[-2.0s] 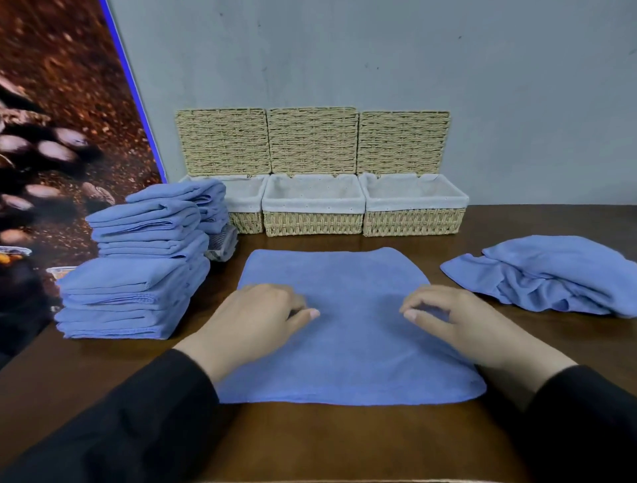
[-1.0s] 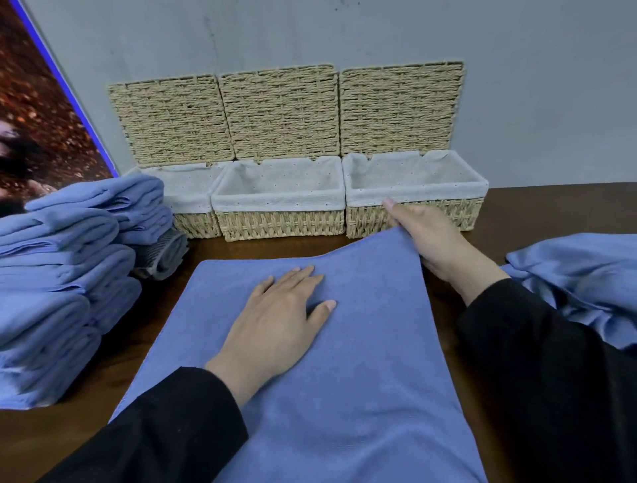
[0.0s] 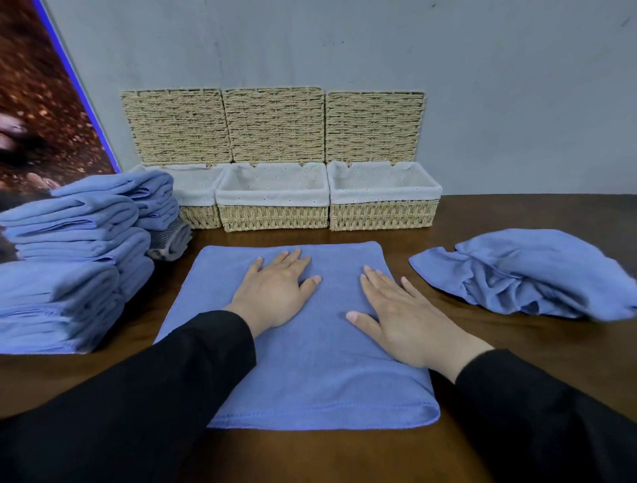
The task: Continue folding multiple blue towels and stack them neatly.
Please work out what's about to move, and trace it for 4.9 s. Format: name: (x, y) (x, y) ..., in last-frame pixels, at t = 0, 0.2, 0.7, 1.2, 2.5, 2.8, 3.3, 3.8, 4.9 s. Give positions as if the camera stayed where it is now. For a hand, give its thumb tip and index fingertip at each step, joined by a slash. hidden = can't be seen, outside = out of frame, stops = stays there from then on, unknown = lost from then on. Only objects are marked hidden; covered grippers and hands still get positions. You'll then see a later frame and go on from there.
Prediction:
blue towel: (309, 334) (301, 342) (281, 326) (287, 327) (276, 318) (280, 361) (291, 333) (287, 308) (283, 321)
left hand: (316, 276)/(306, 253) (325, 290)/(323, 259) (337, 337)/(329, 298) (325, 336)/(327, 300) (144, 351)/(145, 364) (139, 330)/(142, 347) (200, 278)/(205, 248) (271, 314)/(276, 289) (253, 324)/(270, 297)
right hand: (352, 314)/(358, 273) (352, 324)/(353, 318) (400, 404)/(407, 409) (379, 339)/(368, 352) (396, 339)/(387, 349) (401, 326)/(394, 336) (368, 263)/(381, 241) (295, 313)/(298, 311) (291, 330)/(283, 300)

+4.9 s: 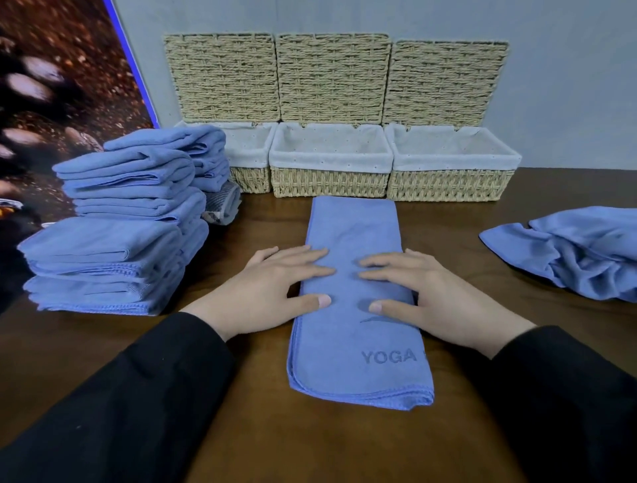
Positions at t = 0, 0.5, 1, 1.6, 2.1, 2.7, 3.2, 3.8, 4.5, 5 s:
blue towel: (356, 294) (358, 298) (353, 280) (358, 282) (358, 276) (356, 273) (358, 252) (355, 264) (364, 265) (357, 242)
left hand: (329, 296)/(336, 267) (332, 322)/(342, 289) (333, 377)/(344, 310) (329, 246)/(331, 257) (342, 251)/(350, 233) (332, 266)/(341, 249) (329, 257)/(320, 259) (330, 231)/(329, 213) (340, 291)/(338, 237) (320, 233)/(300, 202)
right hand: (372, 304)/(356, 271) (430, 375)/(389, 356) (399, 298)/(404, 316) (399, 244)/(425, 274) (376, 257)/(360, 234) (387, 335)/(364, 276) (387, 279)/(391, 262) (392, 249)/(382, 245) (379, 289)/(373, 235) (388, 217)/(378, 223)

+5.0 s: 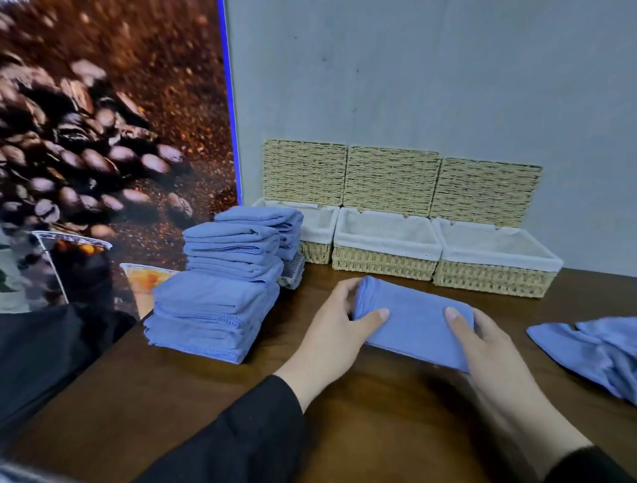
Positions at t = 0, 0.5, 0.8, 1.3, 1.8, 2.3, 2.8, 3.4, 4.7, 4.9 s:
blue towel: (414, 323) (250, 243) (225, 265) (241, 261) (208, 266) stops
blue towel: (597, 349) (597, 349) (597, 349) (597, 349) (597, 349) (597, 349) outside (527, 291) (486, 346) (468, 371)
left hand: (388, 312)/(369, 282) (201, 219)/(190, 215) (173, 247)/(161, 244) (209, 256)/(226, 260) (472, 358)/(465, 323) (492, 353)/(487, 328) (491, 349)/(485, 324) (445, 261)/(404, 213) (368, 330)/(365, 328) (342, 343)/(361, 345)
right hand: (449, 306)/(438, 310) (269, 241)/(273, 234) (235, 261)/(256, 243) (252, 290)/(248, 265) (539, 356)/(543, 334) (565, 332)/(567, 322) outside (500, 210)/(484, 226) (495, 340)/(502, 354) (477, 368)/(481, 379)

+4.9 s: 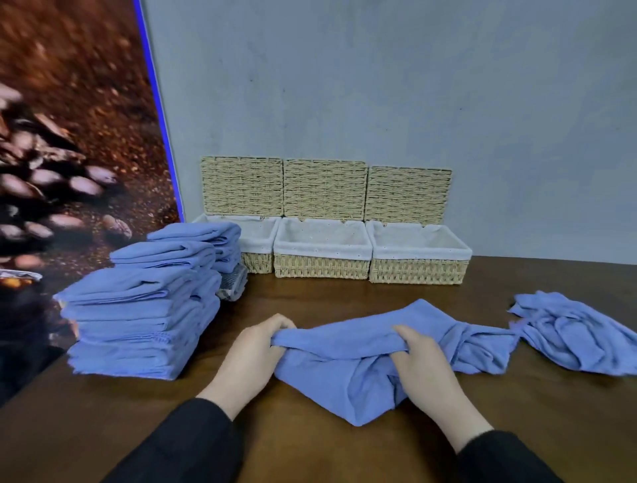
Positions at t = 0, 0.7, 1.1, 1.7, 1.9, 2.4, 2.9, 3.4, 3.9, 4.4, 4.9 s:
blue towel: (378, 354) (359, 196) (348, 339) (366, 304) (360, 316) (353, 296) (354, 291) (351, 280) (348, 280) (351, 288) (355, 295)
left hand: (277, 346)/(293, 344) (136, 19)/(153, 66) (269, 242)/(248, 265) (318, 245)/(310, 226) (317, 310)/(302, 286) (283, 262)/(285, 267) (337, 352)/(344, 327) (321, 286)/(296, 309) (326, 295)/(331, 299) (313, 304)/(313, 298) (300, 292)/(299, 287)
right hand: (398, 352)/(400, 361) (558, 25)/(550, 26) (460, 265)/(464, 298) (392, 264)/(395, 257) (381, 314)/(385, 299) (402, 287)/(399, 291) (359, 337)/(351, 316) (345, 342)/(344, 321) (348, 309)/(358, 315) (413, 282)/(402, 275) (405, 292)/(401, 294)

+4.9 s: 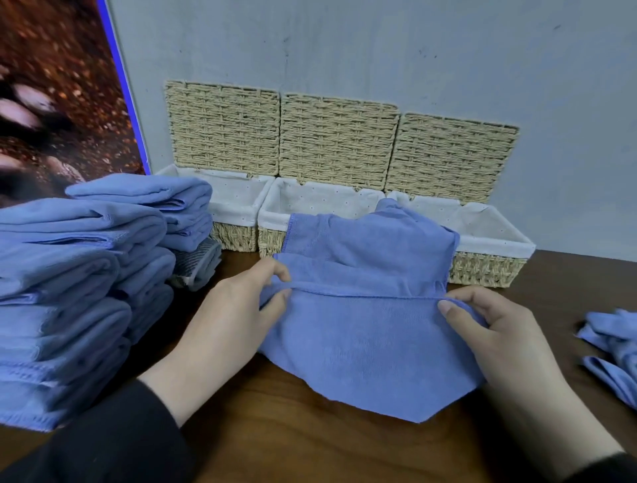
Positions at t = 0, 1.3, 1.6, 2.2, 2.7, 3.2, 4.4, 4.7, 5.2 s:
blue towel: (368, 304) (385, 409) (389, 406) (438, 248) (370, 414) (356, 397) (361, 324) (347, 395) (347, 398)
left hand: (287, 293)/(285, 286) (280, 470)/(286, 463) (233, 374)/(228, 401) (213, 53)/(251, 114) outside/(273, 428) (282, 396)/(276, 397) (294, 258)/(299, 238) (355, 347)/(369, 309) (343, 316)/(364, 267)
right hand: (444, 305)/(438, 310) (539, 414)/(519, 435) (565, 410)/(551, 435) outside outside/(448, 461) (425, 464)/(409, 401) (408, 195)/(404, 207) (357, 368)/(370, 367) (362, 364)/(374, 360)

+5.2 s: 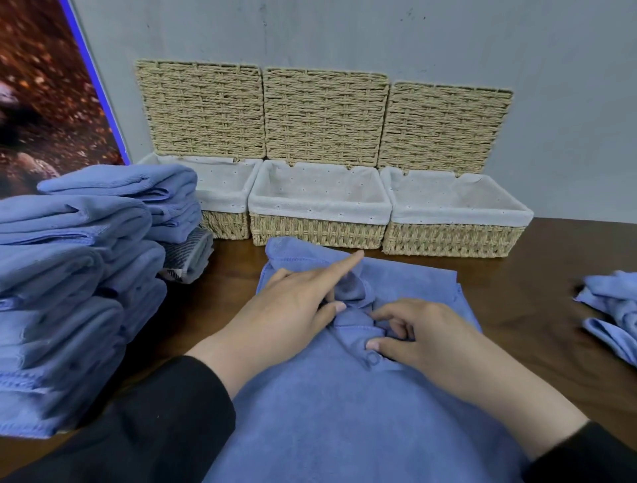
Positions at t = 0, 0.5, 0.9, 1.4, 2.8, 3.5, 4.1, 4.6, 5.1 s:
blue towel: (353, 378) (360, 370) (365, 377) (382, 409) (373, 414) (357, 434) (334, 390) (332, 422) outside
left hand: (344, 298)/(362, 246) (294, 241)/(291, 251) (265, 247)/(279, 238) (199, 210)/(214, 222) outside outside (218, 429)/outside (59, 274)/(122, 344) unknown
right hand: (366, 344)/(378, 340) (405, 316)/(439, 323) (424, 287)/(428, 295) (598, 232)/(575, 211) outside outside (527, 372)/(526, 368) outside unknown

